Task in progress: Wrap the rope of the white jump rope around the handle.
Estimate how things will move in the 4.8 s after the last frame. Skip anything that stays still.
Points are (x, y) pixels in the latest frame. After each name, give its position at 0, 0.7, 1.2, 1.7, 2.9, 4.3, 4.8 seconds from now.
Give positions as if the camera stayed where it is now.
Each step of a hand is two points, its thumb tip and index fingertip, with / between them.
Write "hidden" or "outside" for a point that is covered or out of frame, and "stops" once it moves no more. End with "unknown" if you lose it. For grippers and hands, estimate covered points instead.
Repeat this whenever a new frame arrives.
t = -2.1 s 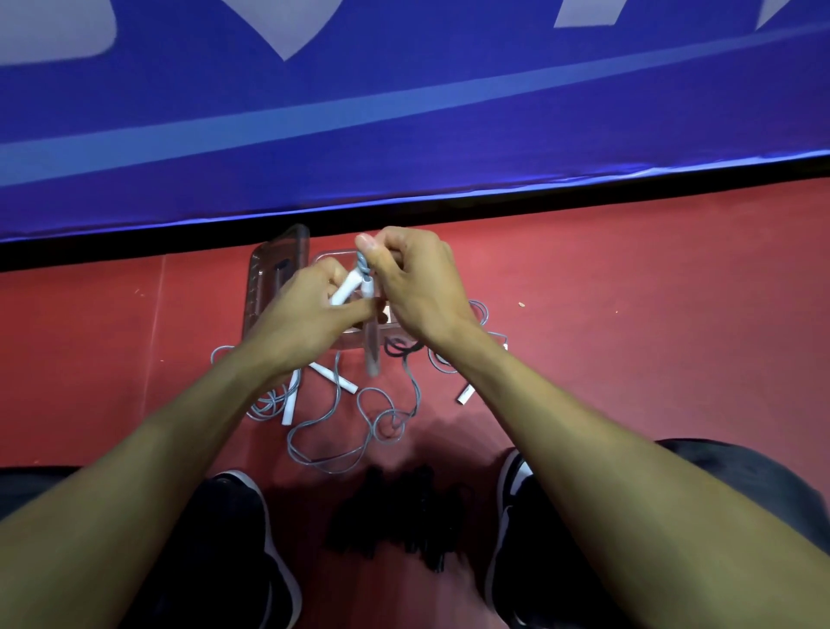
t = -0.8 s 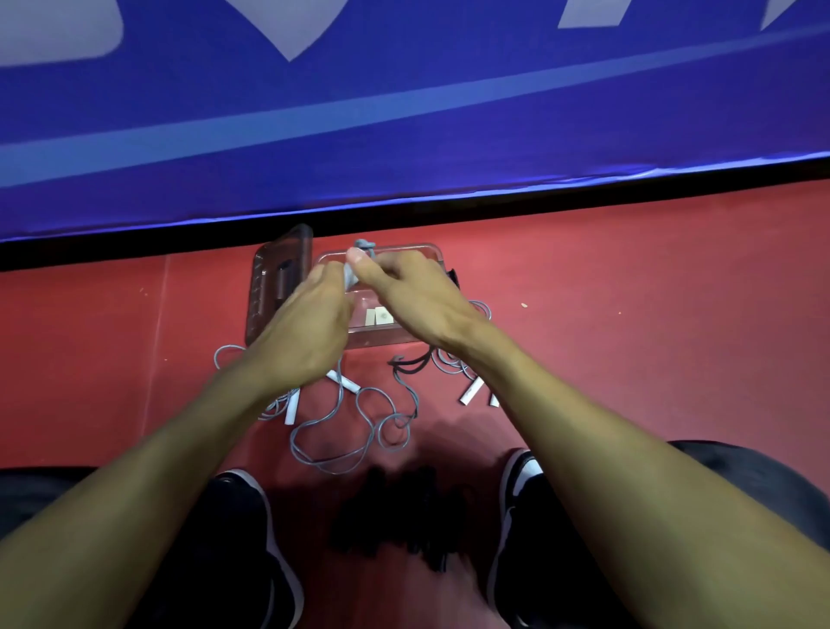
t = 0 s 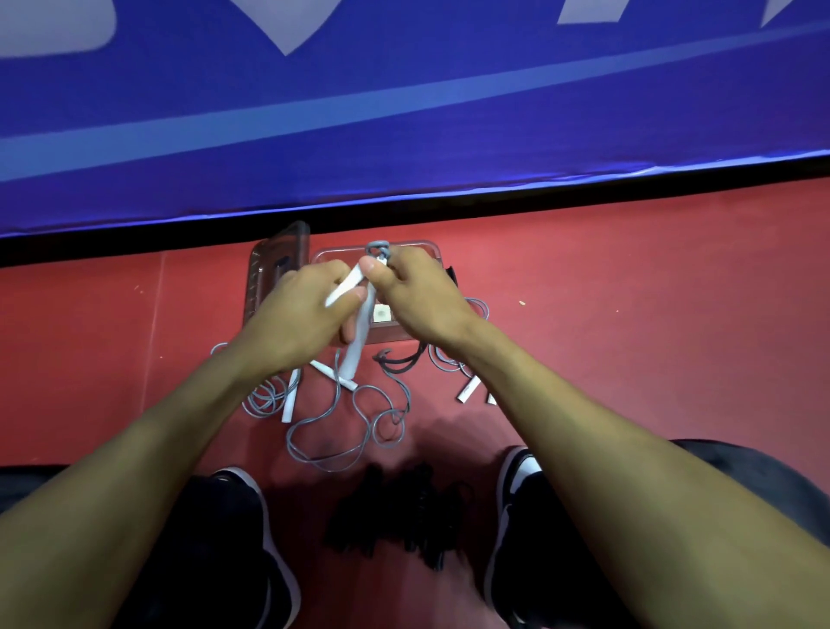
white-handled jump rope with grey cord: (359, 292) (355, 285) (355, 296) (347, 302) (355, 302) (352, 299) (373, 270)
left hand: (361, 287)/(349, 307) (354, 297)/(335, 297) (376, 297)/(348, 312) (373, 301)/(381, 311) (372, 313)/(337, 328) (372, 311)/(368, 323) (369, 266)/(365, 302)
right hand: (364, 258)/(381, 290) (359, 247)/(394, 307) (368, 260)/(381, 296) (360, 240)/(377, 295) (352, 256)/(381, 298) (353, 257)/(377, 297) (373, 212)/(388, 285)

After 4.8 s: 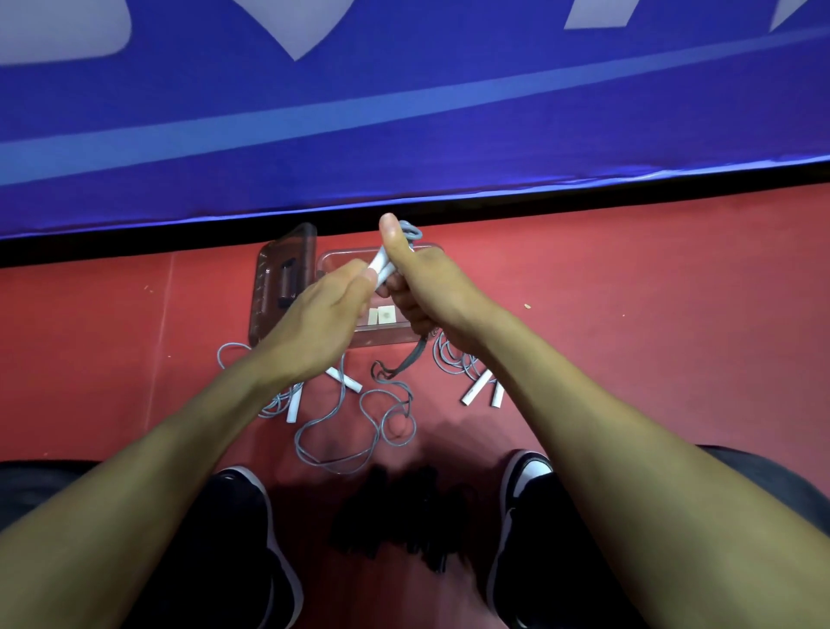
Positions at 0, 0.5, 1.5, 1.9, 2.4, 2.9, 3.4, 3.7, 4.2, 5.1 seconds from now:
white-handled jump rope with grey cord: (379, 272) (364, 284) (375, 250) (348, 287) (343, 278) (356, 269) (344, 274) (346, 258) (361, 280) (360, 267)
left hand: (374, 268)/(370, 303) (372, 297)/(390, 259) (373, 259)/(383, 284) (374, 286)/(369, 288) (373, 280)/(344, 277) (356, 259)/(360, 291) (373, 279)/(358, 273) (373, 250)/(358, 271) (380, 289)/(379, 286) (355, 259)/(356, 292)
right hand: (379, 214)/(393, 287) (365, 235)/(393, 285) (366, 244)/(403, 295) (354, 250)/(396, 309) (352, 251)/(397, 302) (375, 228)/(398, 286) (350, 236)/(382, 302) (369, 235)/(378, 297) (360, 232)/(390, 303) (363, 234)/(394, 302)

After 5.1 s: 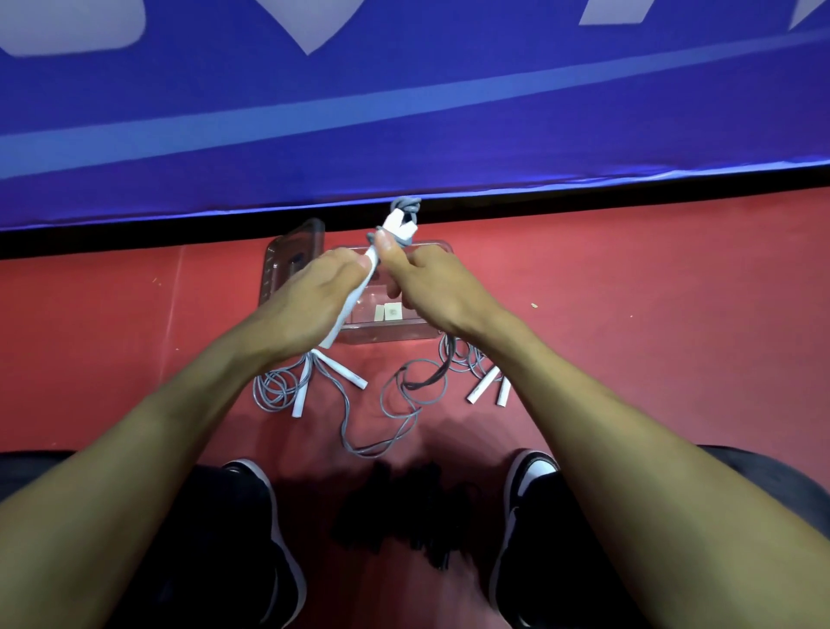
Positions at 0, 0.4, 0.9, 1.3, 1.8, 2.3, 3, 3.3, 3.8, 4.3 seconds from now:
left hand: (367, 254)/(367, 288) (390, 266)/(358, 283) (383, 274)/(368, 266) (383, 272)/(390, 279) (397, 296)/(369, 282) (388, 278)/(382, 271) (386, 280)/(389, 269) (397, 301)/(356, 273) (378, 284)/(352, 259) (373, 257)/(375, 284)
right hand: (375, 229)/(404, 298) (379, 226)/(400, 293) (369, 245)/(393, 294) (362, 238)/(376, 292) (365, 243)/(411, 309) (362, 238)/(403, 294) (375, 232)/(397, 300) (355, 245)/(397, 300) (351, 257)/(399, 307) (377, 228)/(395, 290)

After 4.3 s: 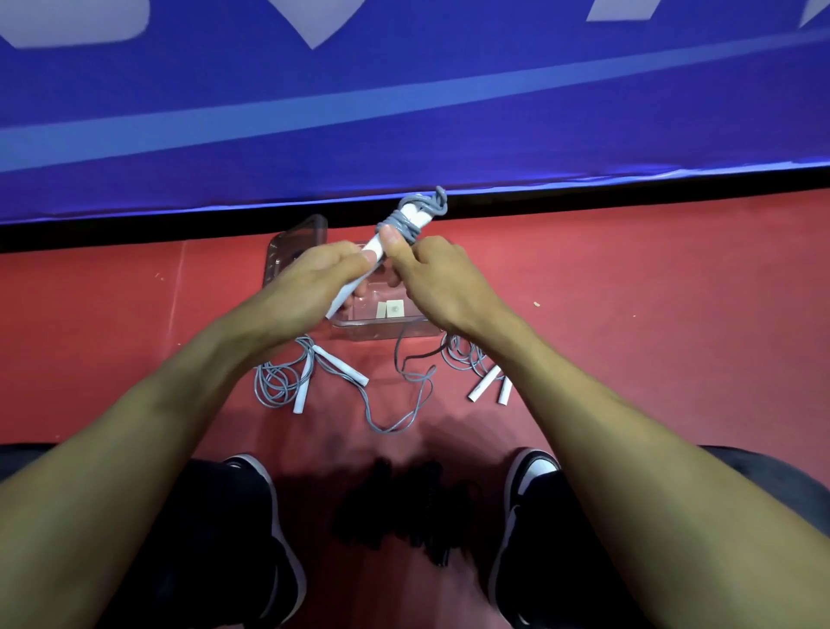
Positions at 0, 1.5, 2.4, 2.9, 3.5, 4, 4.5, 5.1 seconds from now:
white-handled jump rope with grey cord: (381, 244) (389, 248) (386, 254) (371, 256) (384, 256) (361, 263) (355, 253) (379, 275)
left hand: (377, 253)/(379, 280) (383, 258)/(389, 277) (400, 281)/(391, 269) (385, 290)/(360, 267) (383, 262)/(396, 267) (383, 279)/(372, 262) (372, 273)/(352, 253) (398, 316)/(381, 283)
right hand: (382, 224)/(399, 286) (376, 228)/(391, 298) (371, 241)/(400, 288) (363, 253)/(404, 309) (397, 269)/(398, 295) (389, 289)/(405, 310) (378, 282)/(388, 315) (394, 290)/(404, 301)

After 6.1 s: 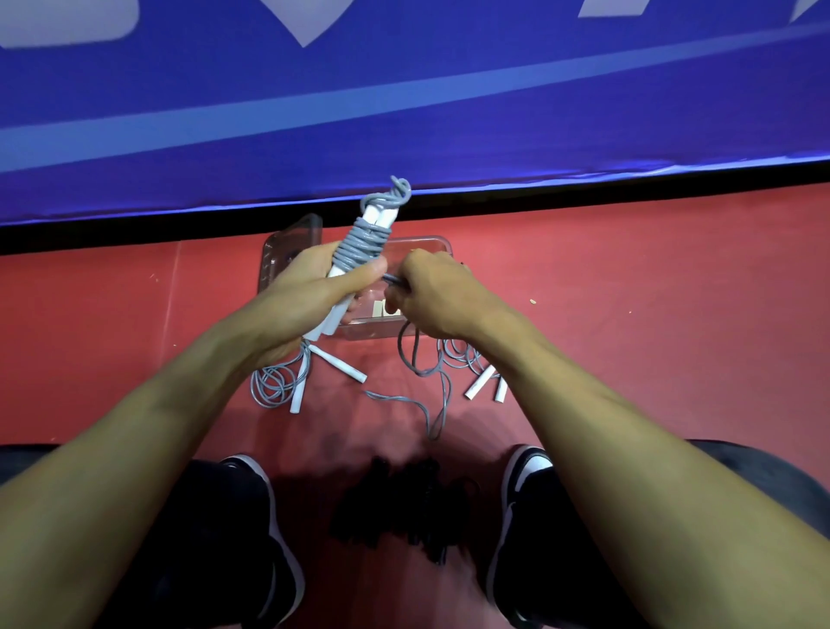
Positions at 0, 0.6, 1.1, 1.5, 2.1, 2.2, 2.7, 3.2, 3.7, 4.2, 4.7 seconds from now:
white-handled jump rope with grey cord: (357, 255) (350, 248) (358, 263) (358, 270) (364, 270) (359, 264) (352, 259) (372, 265) (362, 278) (333, 252) (333, 258)
left hand: (391, 261)/(383, 272) (366, 242)/(369, 260) (389, 259)/(380, 267) (401, 289)/(370, 271) (389, 298)/(365, 263) (386, 292)/(370, 277) (380, 290)/(369, 266) (395, 285)/(395, 274) (401, 322)/(381, 278) (381, 280)/(362, 251) (361, 290)/(357, 268)
right hand: (392, 289)/(395, 296) (388, 254)/(377, 292) (373, 290)/(390, 310) (379, 300)/(406, 307) (356, 327)/(400, 327) (357, 318)/(397, 329) (357, 311)/(407, 305) (372, 304)/(408, 308) (393, 300)/(401, 312) (374, 272)/(386, 289) (384, 269)/(385, 295)

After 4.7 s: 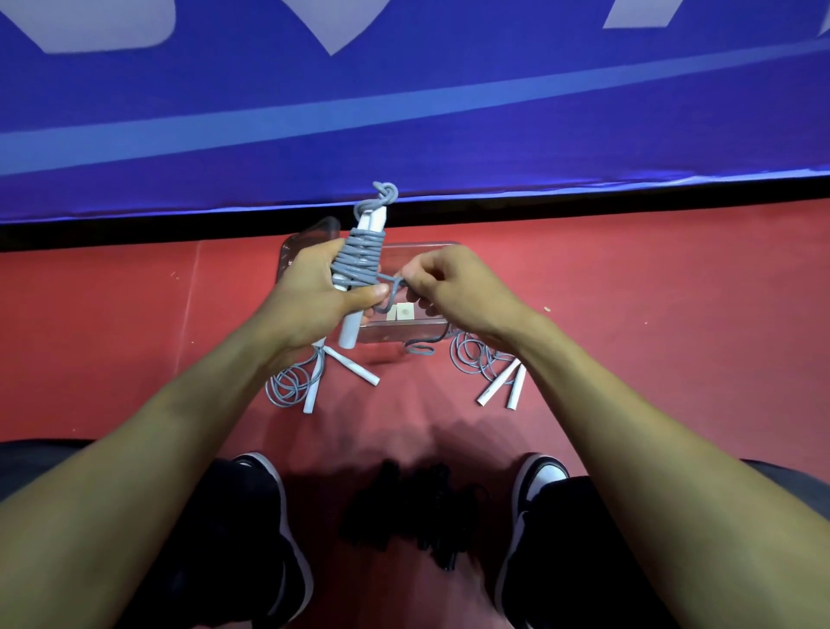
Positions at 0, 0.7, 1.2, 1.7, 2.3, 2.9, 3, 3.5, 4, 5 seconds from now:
white-handled jump rope with grey cord: (358, 262) (326, 244) (297, 228) (340, 243) (343, 245) (374, 269) (375, 275) (368, 270) (360, 265) (352, 253)
left hand: (384, 293)/(380, 272) (363, 272)/(347, 254) (331, 256)/(319, 238) (375, 274)/(358, 262) (377, 267)/(365, 252) (406, 297)/(399, 278) (415, 309)/(398, 281) (405, 297)/(389, 264) (397, 287)/(392, 272) (359, 250)/(370, 265)
right hand: (406, 274)/(408, 300) (374, 269)/(384, 331) (408, 282)/(417, 260) (389, 276)/(404, 291) (394, 288)/(395, 318) (392, 282)/(403, 317) (394, 291)/(407, 318) (415, 275)/(406, 323) (396, 298)/(412, 329) (414, 291)/(421, 312)

